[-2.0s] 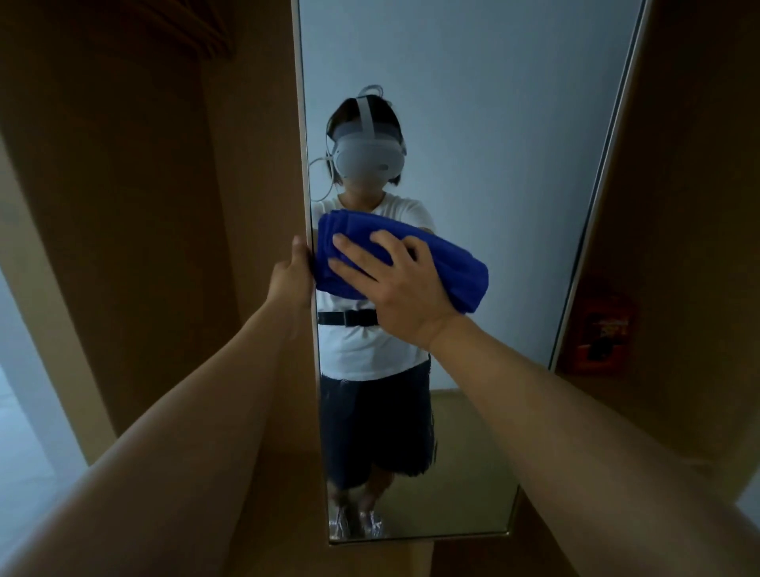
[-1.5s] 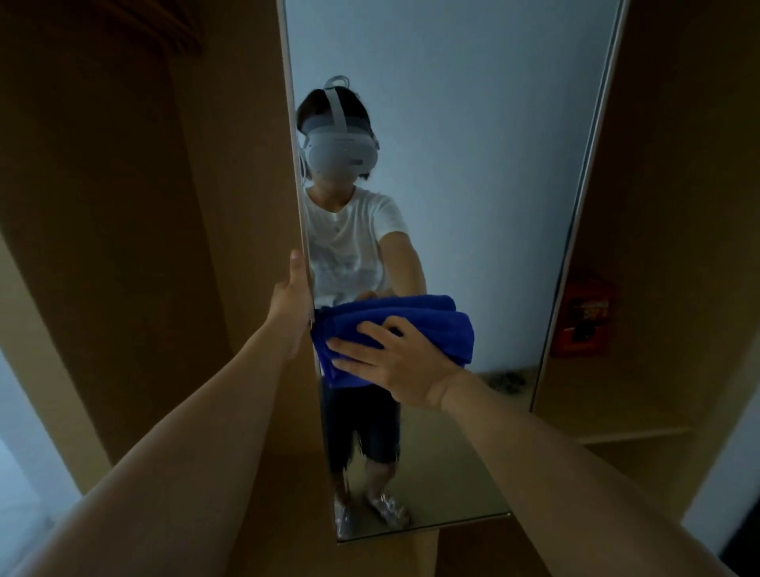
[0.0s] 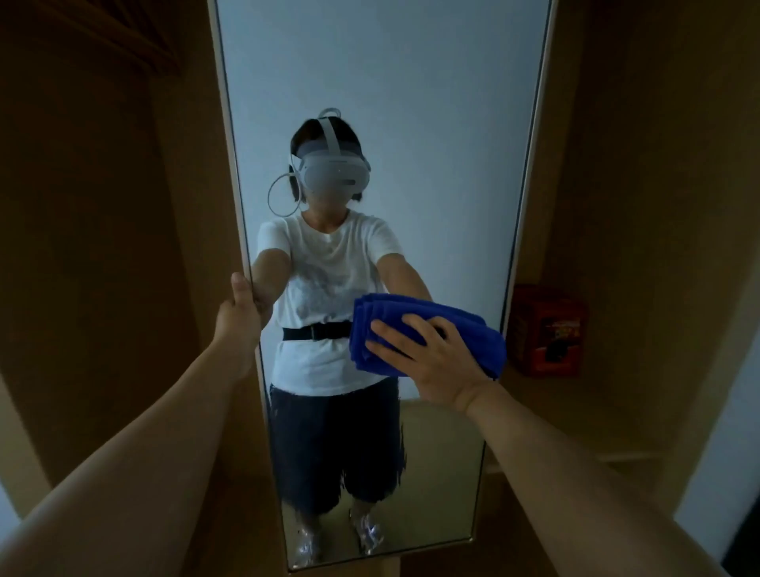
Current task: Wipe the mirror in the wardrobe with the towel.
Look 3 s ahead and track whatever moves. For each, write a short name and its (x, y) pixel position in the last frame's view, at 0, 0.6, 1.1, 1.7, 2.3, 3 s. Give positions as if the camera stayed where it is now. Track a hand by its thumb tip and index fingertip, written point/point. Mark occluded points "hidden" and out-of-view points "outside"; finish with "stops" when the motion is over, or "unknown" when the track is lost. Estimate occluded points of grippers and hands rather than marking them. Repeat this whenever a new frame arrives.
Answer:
blue towel: (427, 337) (474, 314) (480, 299) (399, 408) (361, 381) (333, 397)
left hand: (235, 272)/(260, 302) (231, 275)/(250, 299) (232, 275)/(249, 299) (248, 344)/(277, 375) stops
right hand: (411, 357)/(370, 333) (453, 320)/(471, 277) (455, 299)/(478, 256) (382, 428)/(359, 389) (346, 393)/(309, 372) (306, 423)/(274, 406)

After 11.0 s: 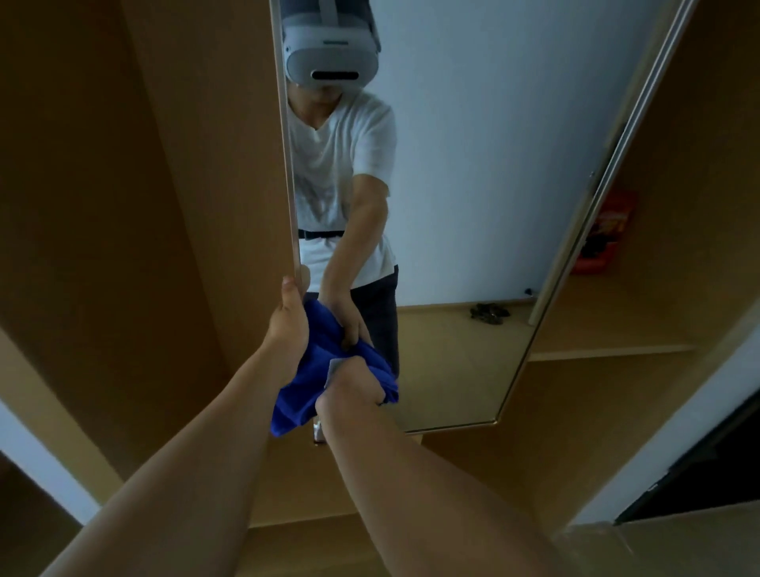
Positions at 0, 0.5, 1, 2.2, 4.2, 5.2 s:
blue towel: hidden (378, 211) outside hidden outside outside
left hand: (286, 279)/(299, 303) (267, 119)/(309, 146) (237, 28)/(293, 81) outside outside outside

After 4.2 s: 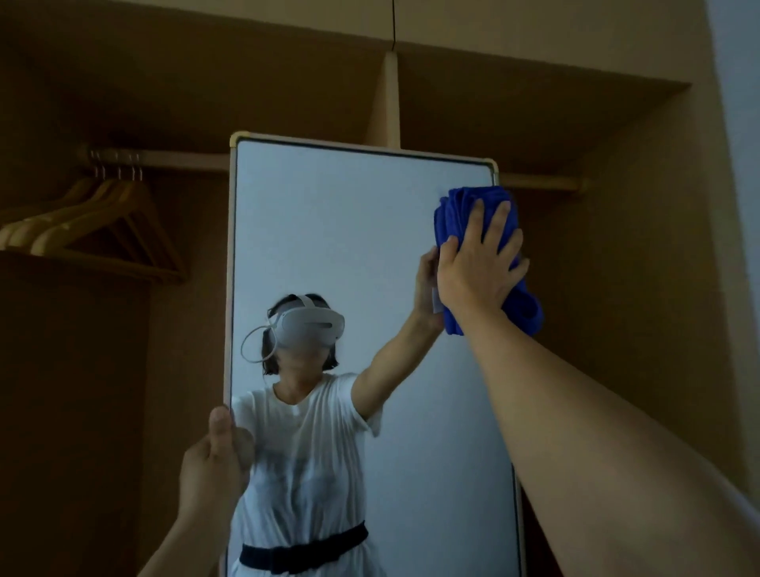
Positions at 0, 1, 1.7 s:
blue towel: (484, 258) (416, 441) (322, 354)
left hand: (223, 405)/(249, 448) (214, 415)/(240, 461) (216, 464)/(236, 479)
right hand: (453, 237)/(483, 202) (372, 450)/(398, 388) (280, 382)/(274, 319)

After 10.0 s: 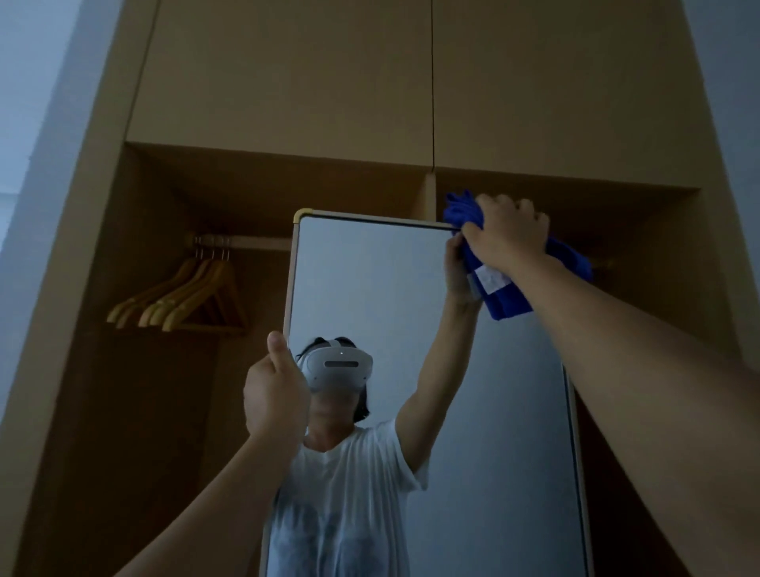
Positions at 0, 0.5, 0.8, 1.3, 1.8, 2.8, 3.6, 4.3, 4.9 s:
blue towel: (511, 257) (342, 238) (329, 306) (298, 452) (286, 504) outside outside outside outside
left hand: (268, 331)/(296, 375) (271, 331)/(291, 376) (269, 402)/(291, 446) (192, 454)/(272, 436) (254, 460)/(275, 468) (284, 549)/(266, 552) outside outside outside
right hand: (469, 217)/(479, 210) (280, 208)/(291, 186) (268, 338)/(256, 318) (218, 469)/(227, 404) (357, 432)/(354, 425) (594, 505)/(582, 515) outside outside outside

